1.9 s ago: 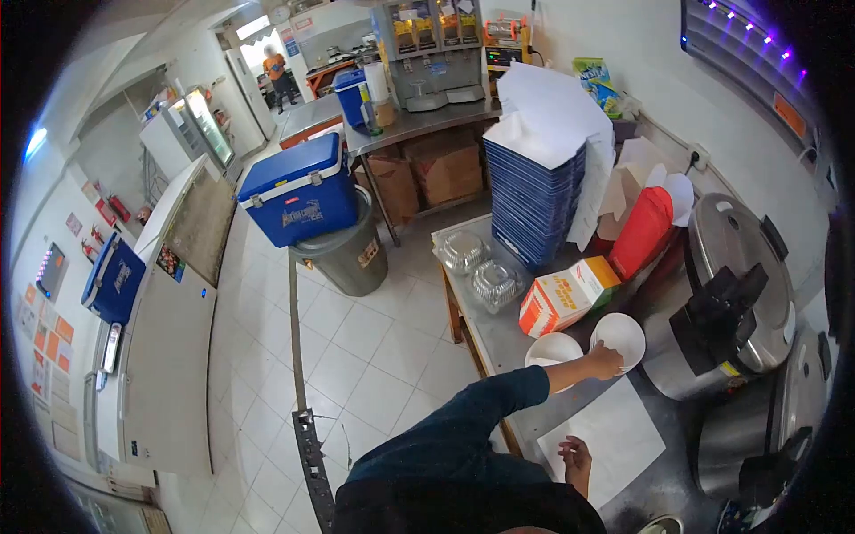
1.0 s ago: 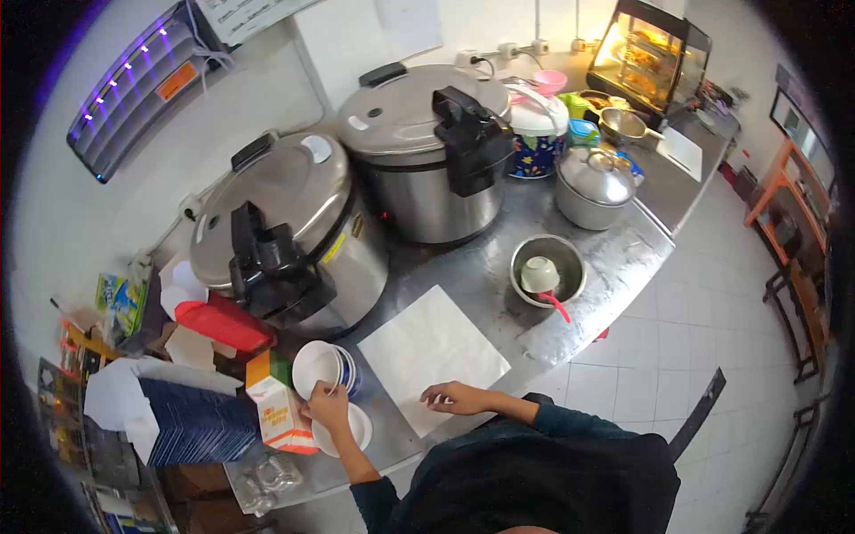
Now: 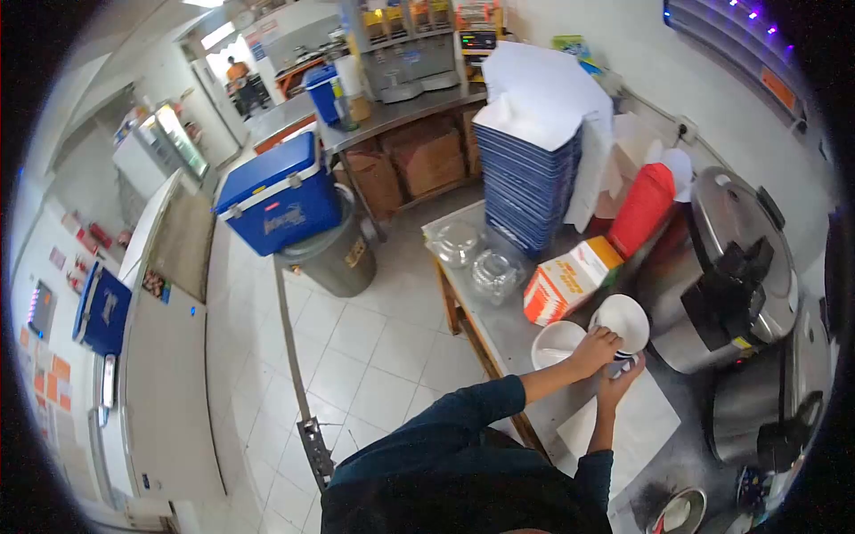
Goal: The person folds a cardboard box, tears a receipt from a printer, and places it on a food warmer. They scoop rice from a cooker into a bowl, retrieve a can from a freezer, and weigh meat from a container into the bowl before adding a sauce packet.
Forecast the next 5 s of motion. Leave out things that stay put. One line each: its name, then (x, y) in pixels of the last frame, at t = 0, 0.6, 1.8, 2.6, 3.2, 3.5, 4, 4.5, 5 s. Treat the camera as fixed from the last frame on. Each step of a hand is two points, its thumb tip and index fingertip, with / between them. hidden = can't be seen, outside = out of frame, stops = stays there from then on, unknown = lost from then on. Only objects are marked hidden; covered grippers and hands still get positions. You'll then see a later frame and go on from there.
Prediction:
blue paper bowl with white inside: (620, 324) (634, 328) (615, 313) (607, 323) (585, 361) (487, 365) (579, 379) (659, 413) (700, 416)
blue paper bowl with white inside: (624, 358) (628, 363) (654, 388) (625, 337) (621, 331) stops
left hand: (612, 358)/(617, 346) (616, 362)/(616, 355) (570, 356)/(567, 351) (545, 336)/(563, 318) (520, 369)/(527, 365) (428, 359)/(435, 358) (548, 407)/(557, 399) (580, 370)/(594, 351) (575, 381)/(570, 377)
right hand: (606, 360)/(641, 351) (610, 352)/(655, 351) (646, 404)/(704, 388) (612, 367)/(668, 358) (594, 378)/(601, 370) (518, 408)/(514, 397) (588, 415)/(592, 411) (658, 439)/(658, 439) (568, 389)/(583, 376)

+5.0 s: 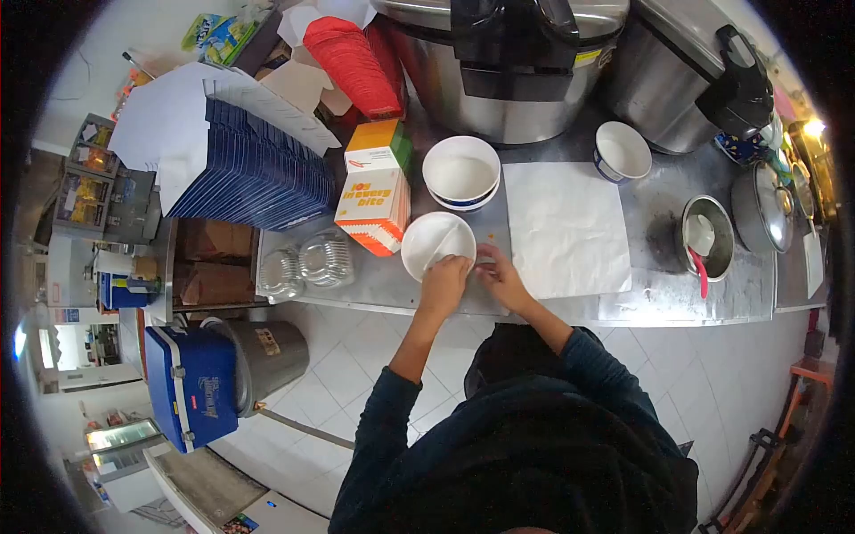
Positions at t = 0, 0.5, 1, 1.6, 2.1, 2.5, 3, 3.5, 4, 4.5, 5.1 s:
blue paper bowl with white inside: (621, 152) (621, 152) (621, 152) (621, 152) (621, 152) (622, 148) (737, 270) (780, 321) (806, 270) stops
white round divided tray insert: (438, 246) (437, 250) (424, 245) (406, 263) (308, 407) (365, 376) (721, 250) (772, 332) (776, 276) (788, 261) (788, 261)
left hand: (472, 264)/(466, 264) (452, 263)/(452, 260) (422, 304)/(433, 296) (394, 330)/(402, 318) (334, 380)/(340, 373) (340, 362)/(351, 349) (716, 301)/(722, 292) (790, 343)/(789, 330) (787, 274)/(776, 257) (776, 112)/(771, 86) (783, 117)/(776, 108)
right hand: (477, 272)/(476, 247) (473, 259)/(474, 230) (457, 315)/(435, 289) (457, 307)/(445, 297) (550, 245)/(552, 233) (622, 183)/(618, 166) (740, 323)/(742, 314) (782, 344)/(783, 339) (794, 293)/(803, 278) (797, 275)/(801, 265) (816, 205)/(819, 202)

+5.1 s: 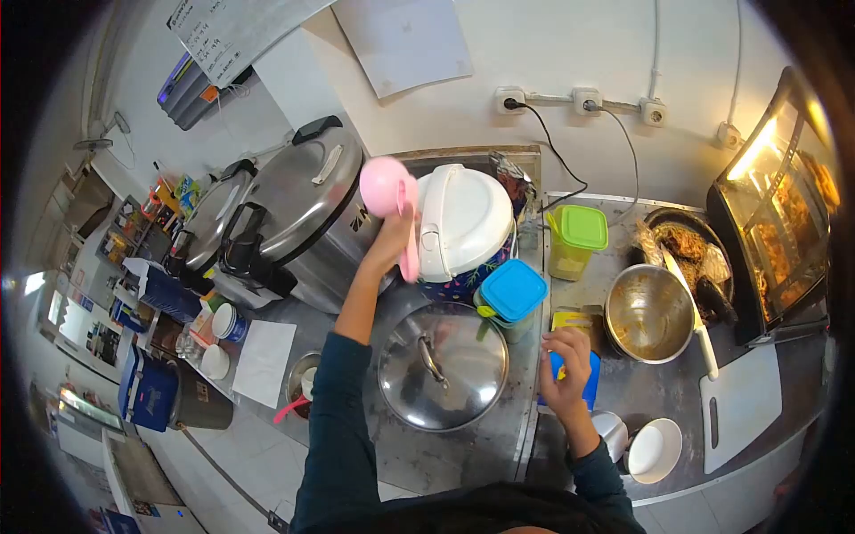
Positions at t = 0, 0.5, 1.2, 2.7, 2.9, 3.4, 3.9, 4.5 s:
pink rice scoop: (391, 196) (394, 187) (428, 190) (461, 244) (463, 247) (461, 246) (457, 221) (460, 242)
white rice cooker lid: (462, 220) (458, 219) (431, 112) (439, 114) stops
left hand: (431, 220)/(424, 215) (430, 234)/(421, 211) (405, 186)/(417, 163) (450, 250)/(456, 239) (440, 257)/(444, 252) (449, 253)/(458, 241) (441, 215)/(454, 203) (450, 247)/(464, 227)
right hand: (545, 353)/(546, 344) (451, 257)/(448, 209) (468, 94)/(486, 79) (474, 274)/(517, 221) (474, 275)/(516, 222) (471, 274)/(514, 223) (478, 274)/(522, 222) (481, 275)/(516, 221)

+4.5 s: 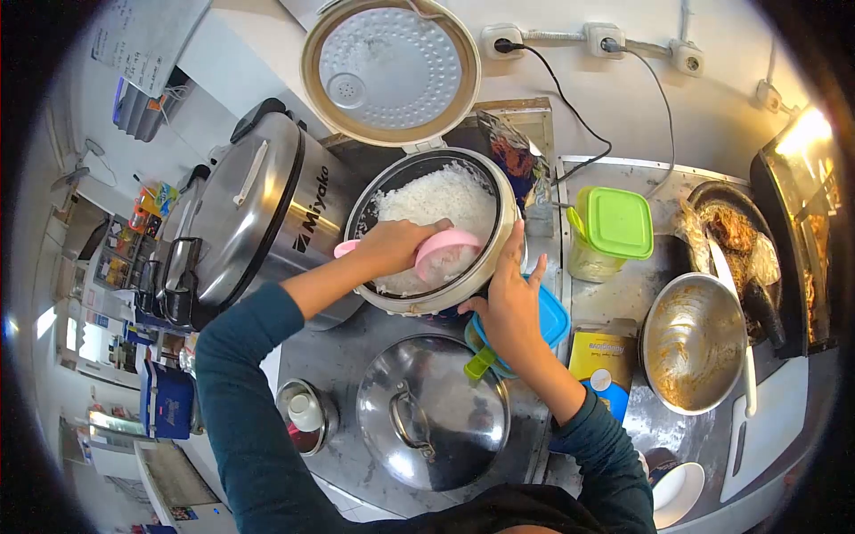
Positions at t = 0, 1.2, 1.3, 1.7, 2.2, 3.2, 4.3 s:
blue paper bowl with white inside: (676, 494) (676, 494) (676, 494) (676, 494) (673, 510) (670, 518) (677, 528)
white round divided tray insert: (621, 476) (621, 476) (621, 476) (621, 476) (621, 476) (612, 483) (675, 492)
pink rice scoop: (442, 254) (249, 332) (260, 388) (552, 530) (696, 494) (478, 127) (502, 258)
white rice cooker lid: (390, 68) (387, 177) (412, 240) (431, 242) stops
left hand: (429, 260)/(448, 228) (266, 364)/(280, 354) (279, 417)/(291, 407) outside (675, 508)/(712, 492) (484, 195)/(444, 136) (639, 500)/(643, 471)
right hand: (473, 305)/(521, 228) (472, 187)/(449, 149) (528, 294)/(504, 256) outside/(718, 530) (644, 515)/(699, 511) (592, 526)/(600, 521) outside/(703, 533)

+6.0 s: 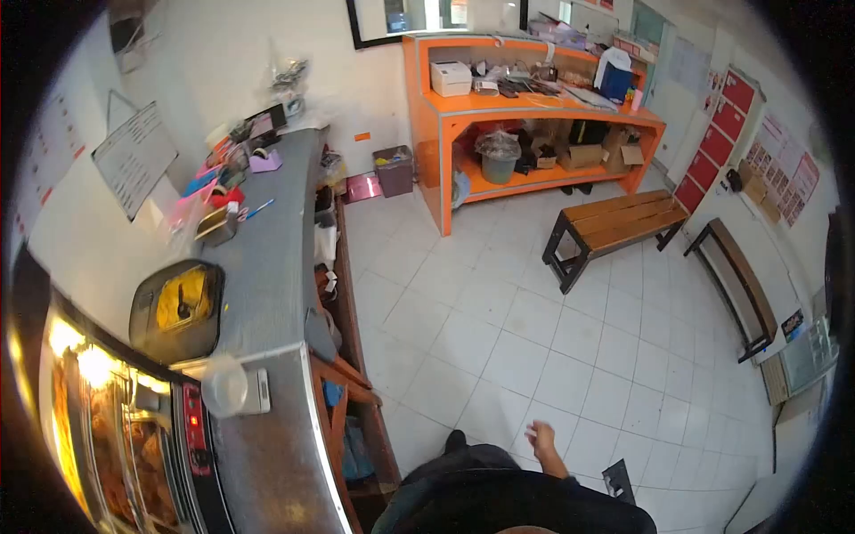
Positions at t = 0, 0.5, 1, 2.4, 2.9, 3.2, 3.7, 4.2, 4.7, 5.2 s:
printed order receipt with black header: hidden hidden hidden (485, 75) (533, 53) (519, 43) (512, 52) (514, 91) (526, 73) (536, 53)

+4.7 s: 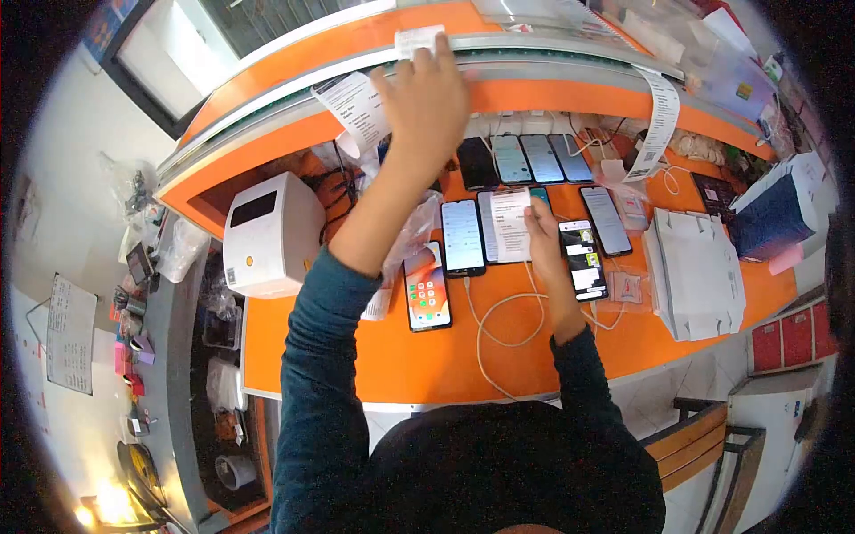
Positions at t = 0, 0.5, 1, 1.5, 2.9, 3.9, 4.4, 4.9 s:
printed order receipt with black header: (512, 224) (529, 238) (513, 256) (526, 244) outside outside hidden hidden
white printed receipt slip: (419, 41) (423, 68) (444, 97) (489, 91) hidden hidden hidden hidden
left hand: (474, 77)/(437, 51) (453, 95)/(421, 62) (457, 87)/(420, 70) (490, 84)/(462, 61) unknown
right hand: (526, 207)/(516, 200) (561, 224)/(553, 189) (552, 250)/(546, 203) (569, 236)/(565, 189) outside outside unknown

